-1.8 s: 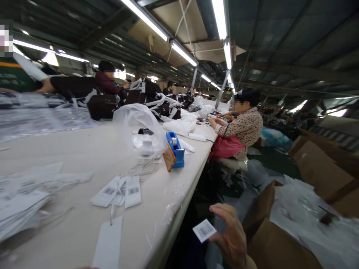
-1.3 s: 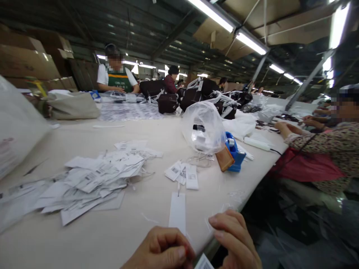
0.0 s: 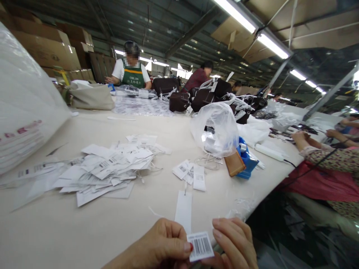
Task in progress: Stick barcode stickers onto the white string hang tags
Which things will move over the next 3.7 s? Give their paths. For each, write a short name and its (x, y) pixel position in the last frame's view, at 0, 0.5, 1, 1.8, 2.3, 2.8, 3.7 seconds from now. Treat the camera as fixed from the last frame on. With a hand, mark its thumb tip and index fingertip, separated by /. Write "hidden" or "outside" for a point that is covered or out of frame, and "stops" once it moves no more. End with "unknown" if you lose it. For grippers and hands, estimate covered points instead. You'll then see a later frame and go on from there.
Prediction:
barcode sticker: (200, 246) (203, 243) (192, 242) (198, 212) (189, 207) (185, 211) (184, 211)
left hand: (194, 244)/(186, 254) (192, 237)/(184, 252) (194, 239)/(184, 245) (175, 211)/(174, 208) (183, 249)/(186, 241) (187, 260)/(186, 245) (187, 261)/(185, 245)
right hand: (208, 255)/(216, 240) (211, 253)/(216, 238) (203, 249)/(206, 237) (204, 209)/(204, 219) (193, 199)/(196, 208) (189, 203)/(192, 211) (188, 204)/(190, 211)

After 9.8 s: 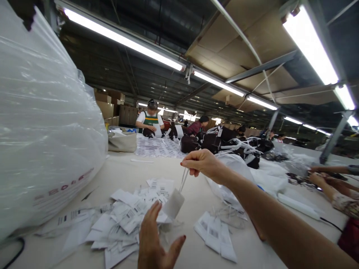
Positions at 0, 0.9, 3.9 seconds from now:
white string hang tag: (174, 204) (186, 229) hidden
left hand: (177, 240)/(166, 215) (177, 243)/(182, 222) (132, 217)/(135, 209)
right hand: (182, 164)/(183, 168) (209, 186)/(211, 190) unknown

